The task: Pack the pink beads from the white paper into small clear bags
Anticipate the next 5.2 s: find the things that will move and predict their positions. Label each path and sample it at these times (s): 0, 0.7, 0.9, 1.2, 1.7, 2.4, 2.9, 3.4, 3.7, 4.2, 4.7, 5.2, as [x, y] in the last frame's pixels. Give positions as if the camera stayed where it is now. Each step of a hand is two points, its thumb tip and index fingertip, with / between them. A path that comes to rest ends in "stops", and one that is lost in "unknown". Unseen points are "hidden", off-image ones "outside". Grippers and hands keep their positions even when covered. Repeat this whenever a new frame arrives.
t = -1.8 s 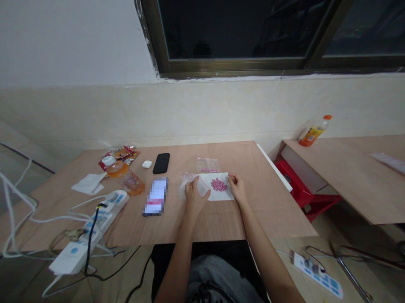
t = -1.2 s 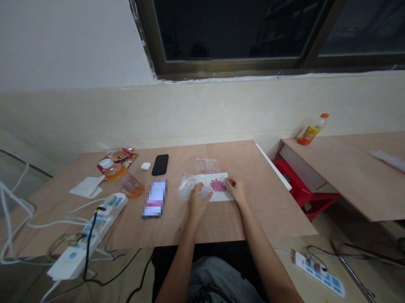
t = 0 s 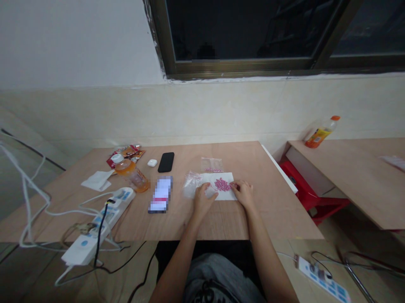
right hand: [231, 185]/[230, 185] [223, 187]/[221, 187] [231, 186]/[228, 185] [232, 187]/[230, 187] [231, 187]/[231, 189] [224, 188]/[224, 189] [220, 190]/[219, 191] [230, 187]/[230, 189] [232, 189]/[231, 190] [231, 189]/[231, 190] [230, 190]/[230, 190] [224, 190]/[224, 191]

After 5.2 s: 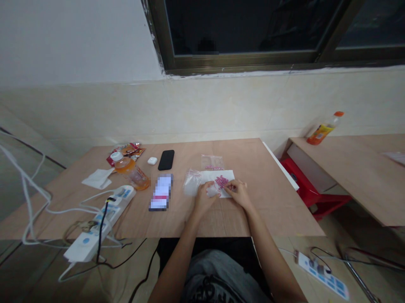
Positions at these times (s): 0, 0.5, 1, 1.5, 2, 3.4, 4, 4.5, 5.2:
right hand: [225, 187]/[225, 189] [223, 188]/[223, 189] [229, 188]/[229, 188] [230, 188]/[230, 189] [229, 186]/[229, 188] [233, 183]/[231, 183] [232, 184]/[230, 183] [231, 183]/[230, 184] [221, 189]/[220, 188]

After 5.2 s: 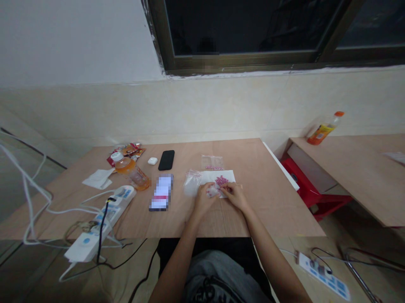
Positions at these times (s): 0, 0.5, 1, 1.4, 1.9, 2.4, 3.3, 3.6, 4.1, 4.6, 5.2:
left hand: [217, 195]/[214, 184] [218, 195]/[214, 184] [218, 195]/[214, 184] [218, 195]/[214, 185] [217, 194]/[215, 184] [218, 195]/[215, 185] [218, 195]/[215, 184] [218, 195]/[215, 185] [217, 195]/[215, 185] [217, 194]/[214, 184] [212, 187]/[210, 181]
right hand: [221, 189]/[220, 189] [227, 190]/[226, 190] [226, 191]/[226, 192] [226, 189]/[226, 190] [221, 189]/[221, 191] [232, 184]/[231, 184] [230, 185]/[229, 186] [229, 184]/[229, 185] [220, 189]/[220, 190] [218, 191]/[219, 194] [223, 187]/[223, 186]

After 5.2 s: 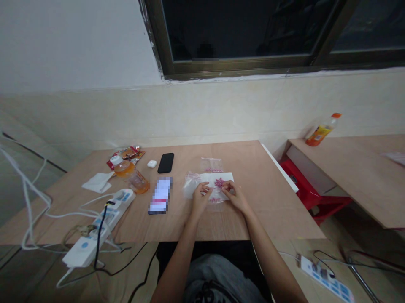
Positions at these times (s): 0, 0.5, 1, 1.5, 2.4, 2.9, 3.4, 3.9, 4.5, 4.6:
small clear zip bag: [216, 194] [217, 195] [216, 197] [216, 198] [217, 195] [219, 182] [216, 163] stops
left hand: [211, 189]/[209, 184] [212, 189]/[208, 187] [215, 192]/[211, 188] [218, 194]/[215, 190] [213, 190]/[210, 179] [207, 185]/[208, 181] [211, 188]/[209, 183] [212, 188]/[211, 183] [200, 183]/[198, 181] [198, 181]/[191, 177]
right hand: [222, 189]/[222, 188] [223, 189]/[223, 184] [220, 191]/[221, 188] [219, 194]/[218, 190] [222, 189]/[220, 184] [229, 175]/[229, 170] [220, 157]/[221, 153] [229, 165]/[229, 162] [231, 179]/[230, 180] [231, 180]/[229, 180]

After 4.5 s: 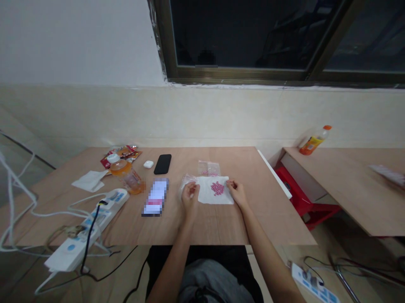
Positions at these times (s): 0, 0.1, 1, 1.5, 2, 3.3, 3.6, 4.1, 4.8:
small clear zip bag: [189, 181] [189, 181] [195, 185] [205, 190] [207, 191] [206, 193] stops
left hand: [197, 185]/[195, 183] [195, 183]/[188, 178] [206, 194]/[199, 179] [210, 198]/[204, 183] [210, 195]/[206, 184] [211, 198]/[207, 187] stops
right hand: [227, 183]/[226, 183] [227, 183]/[226, 183] [226, 183]/[225, 184] [226, 183]/[225, 184] [218, 192]/[217, 191] [216, 191]/[216, 193] [215, 190]/[215, 192] [217, 190]/[216, 192] [223, 193]/[223, 193]

